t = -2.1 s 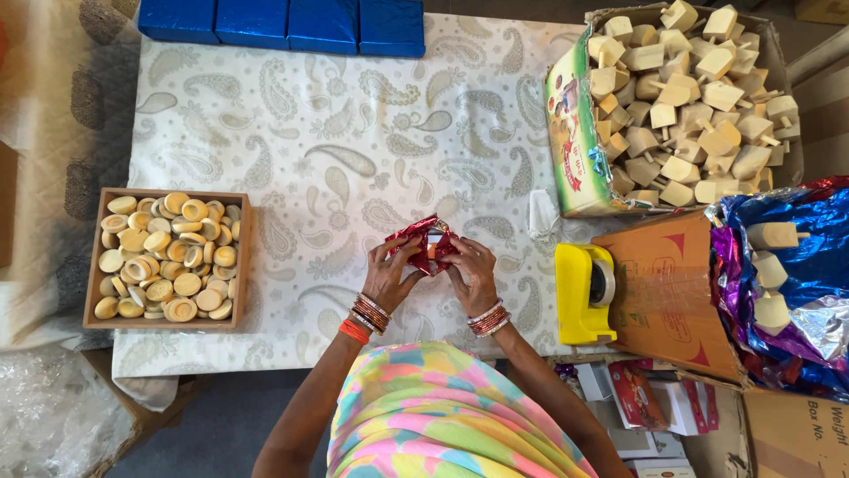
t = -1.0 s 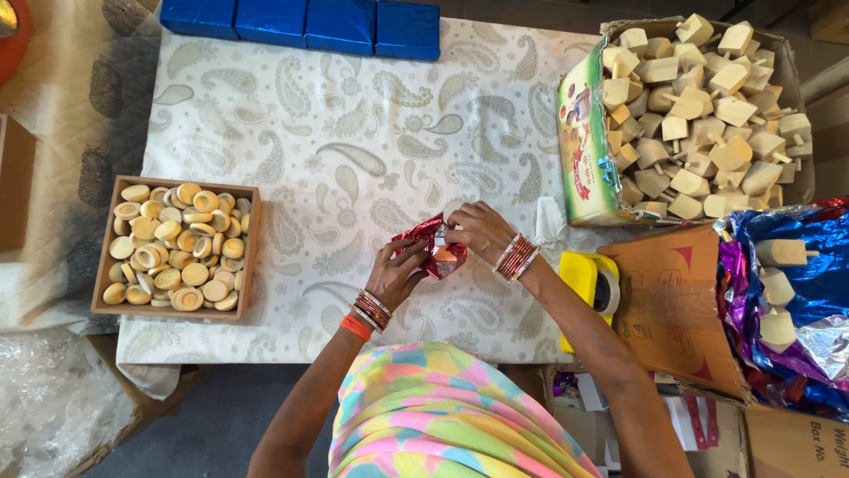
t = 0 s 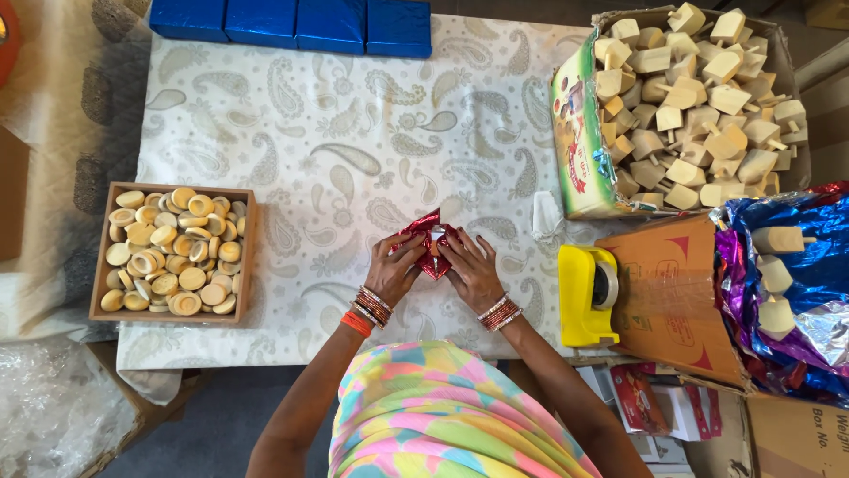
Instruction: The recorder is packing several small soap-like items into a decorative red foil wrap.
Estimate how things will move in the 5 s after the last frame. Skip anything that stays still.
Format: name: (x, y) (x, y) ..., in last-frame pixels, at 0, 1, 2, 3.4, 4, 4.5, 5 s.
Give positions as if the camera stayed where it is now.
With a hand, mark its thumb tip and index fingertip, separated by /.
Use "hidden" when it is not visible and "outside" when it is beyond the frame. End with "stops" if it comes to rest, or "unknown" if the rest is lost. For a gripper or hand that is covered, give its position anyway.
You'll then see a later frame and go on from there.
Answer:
right hand: (447, 272)/(441, 243) (448, 257)/(441, 243) (437, 249)/(423, 213) (451, 249)/(436, 245) (458, 256)/(437, 249) (451, 285)/(437, 247) (449, 268)/(441, 258)

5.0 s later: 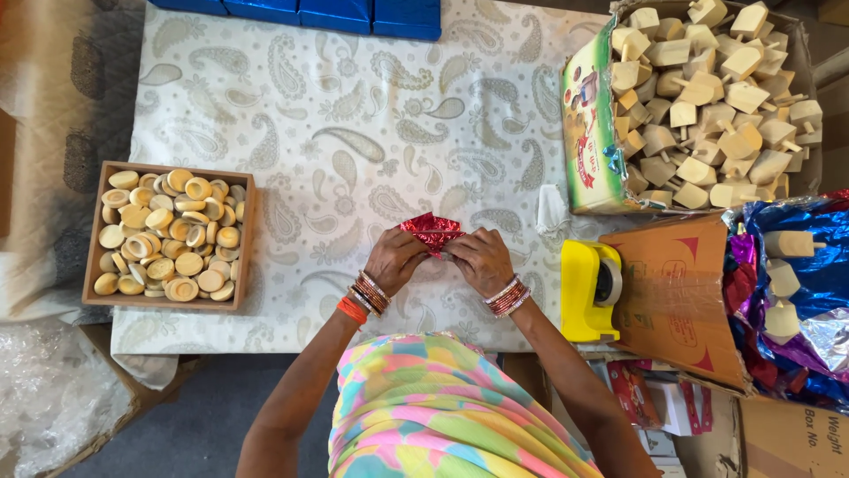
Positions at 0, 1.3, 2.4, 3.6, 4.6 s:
small box in red foil wrap: (431, 234) (435, 241) (428, 258) (431, 254) (423, 212)
left hand: (424, 256)/(427, 248) (428, 270)/(430, 239) (422, 280)/(407, 269) (422, 287)/(401, 259) (418, 256)/(396, 232)
right hand: (454, 260)/(446, 250) (442, 247)/(445, 239) (439, 289)/(440, 283) (490, 283)/(490, 273) (608, 320)/(617, 313)

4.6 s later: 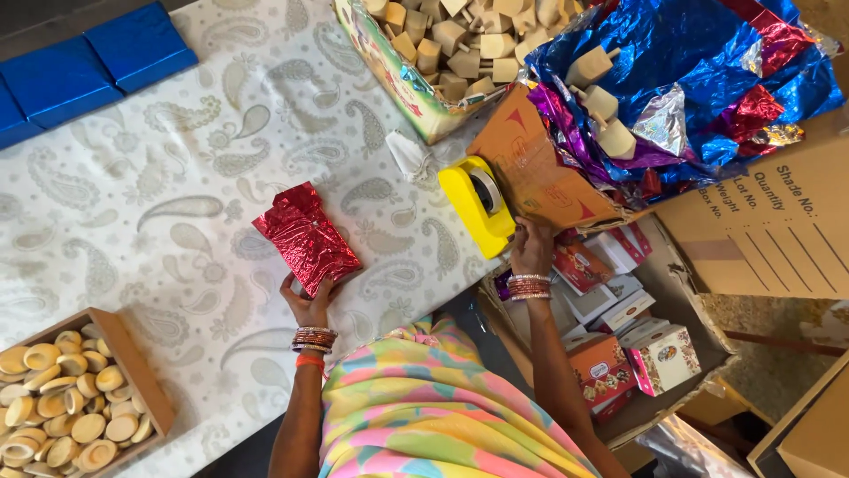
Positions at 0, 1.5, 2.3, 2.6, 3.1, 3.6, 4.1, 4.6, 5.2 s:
small box in red foil wrap: (306, 239) (311, 244) (309, 243) (310, 241) (310, 245) (326, 246) (331, 250) (327, 251) (327, 274)
left hand: (327, 281)/(295, 272) (330, 284)/(298, 275) (328, 286)/(296, 276) (329, 285)/(297, 276) (331, 285)/(298, 277) (347, 281)/(317, 279) (347, 280)/(321, 276) (342, 278)/(318, 274) (328, 288)/(335, 289)
right hand: (519, 229)/(523, 218) (519, 237)/(517, 225) (524, 249)/(532, 240) (524, 249)/(533, 240) (521, 249)/(533, 240) (456, 290)/(454, 279) (369, 284)/(364, 279) (381, 279)/(379, 260) (381, 305)/(337, 285)

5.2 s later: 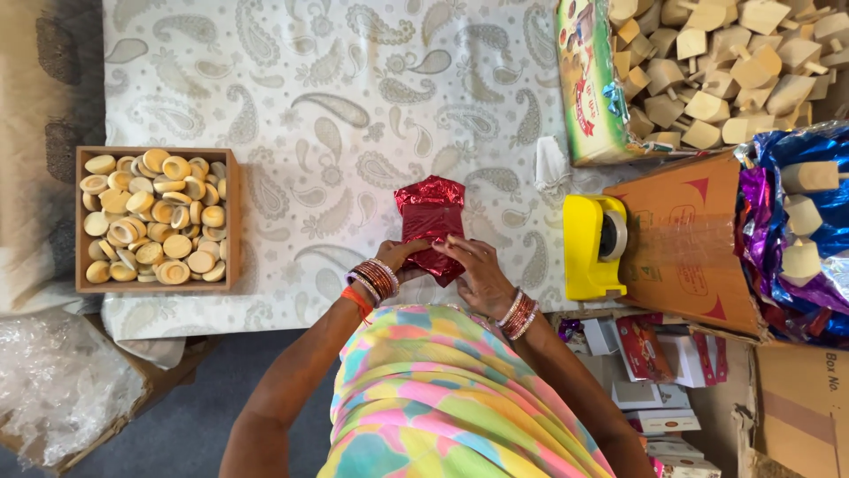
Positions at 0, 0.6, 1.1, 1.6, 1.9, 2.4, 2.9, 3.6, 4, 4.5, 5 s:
small box in red foil wrap: (431, 228) (424, 217) (425, 211) (425, 209) (422, 206) (420, 208) (423, 208) (424, 209) (422, 205) (422, 214) (418, 216)
left hand: (423, 241)/(426, 245) (402, 208)/(403, 212) (419, 239)/(423, 216) (421, 234)/(426, 219) (426, 244)/(426, 228) (428, 245)/(426, 231) (431, 242)/(424, 225) (428, 242)/(422, 223) (429, 238)/(425, 220) (422, 233)/(412, 196) (424, 237)/(421, 225)
right hand: (463, 282)/(443, 244) (455, 245)/(439, 216) (444, 238)/(450, 193) (436, 240)/(446, 208) (435, 224)/(453, 189) (432, 220)/(449, 177) (431, 216)/(455, 174) (429, 216)/(455, 179) (436, 216)/(452, 199) (434, 220)/(445, 193) (433, 225)/(451, 198)

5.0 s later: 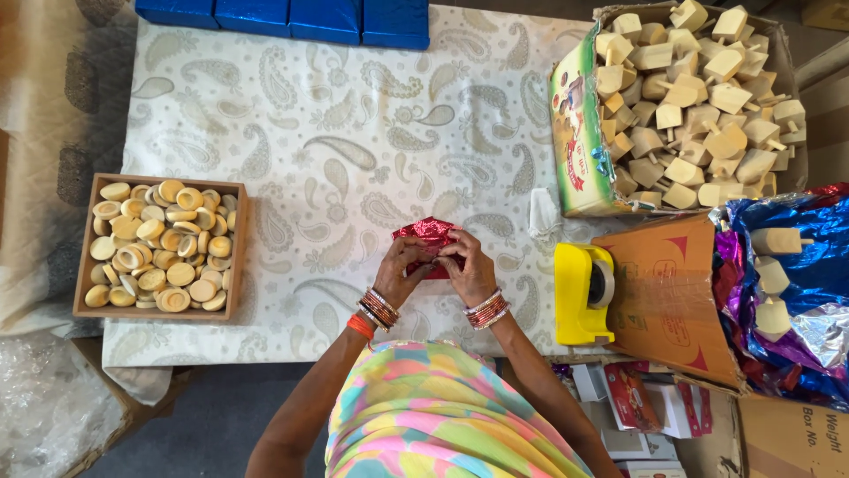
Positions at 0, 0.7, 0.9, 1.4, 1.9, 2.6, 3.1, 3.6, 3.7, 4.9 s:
left hand: (430, 269)/(428, 257) (430, 275)/(422, 248) (419, 275)/(411, 253) (411, 271)/(412, 272) (423, 280)/(416, 272) (428, 286)/(422, 272) (430, 289)/(418, 273) (431, 288)/(418, 272) (432, 288)/(419, 273) (431, 295)/(418, 276)
right hand: (439, 258)/(459, 233) (439, 265)/(455, 229) (436, 274)/(449, 234) (428, 291)/(442, 255) (429, 291)/(457, 228) (441, 274)/(472, 226) (462, 287)/(461, 275) (458, 285)/(446, 286) (458, 284)/(446, 285) (447, 285)/(470, 264)

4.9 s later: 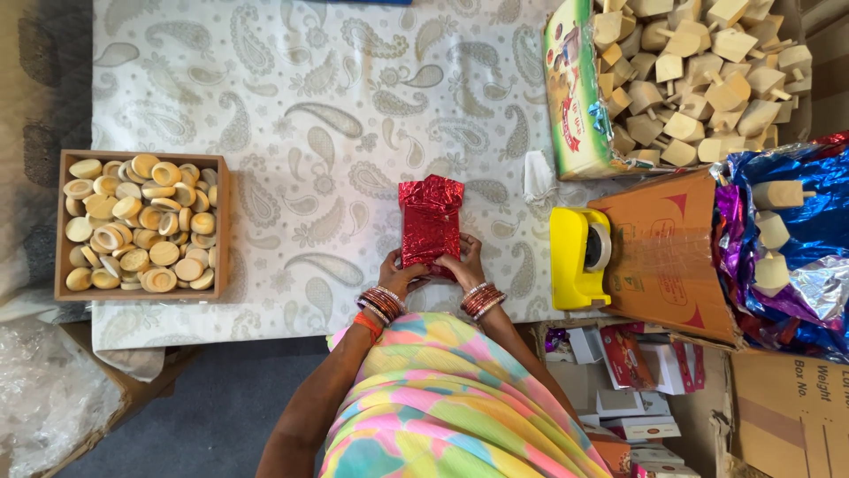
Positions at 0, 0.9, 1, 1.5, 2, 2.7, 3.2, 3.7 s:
small box in red foil wrap: (431, 224) (427, 190) (423, 197) (437, 220) (437, 221) (430, 222) (427, 256) (441, 216)
left hand: (423, 268)/(409, 248) (429, 260)/(424, 228) (421, 248)/(404, 215) (419, 239)/(412, 195) (424, 234)/(411, 186) (410, 239)/(423, 216) (411, 301)/(429, 286) (408, 227)/(429, 213)
right hand: (439, 256)/(462, 234) (435, 227)/(454, 197) (436, 232)/(451, 203) (456, 240)/(474, 205) (468, 230)/(467, 223) (468, 237)/(466, 238) (462, 292)/(463, 291) (461, 242)/(485, 215)

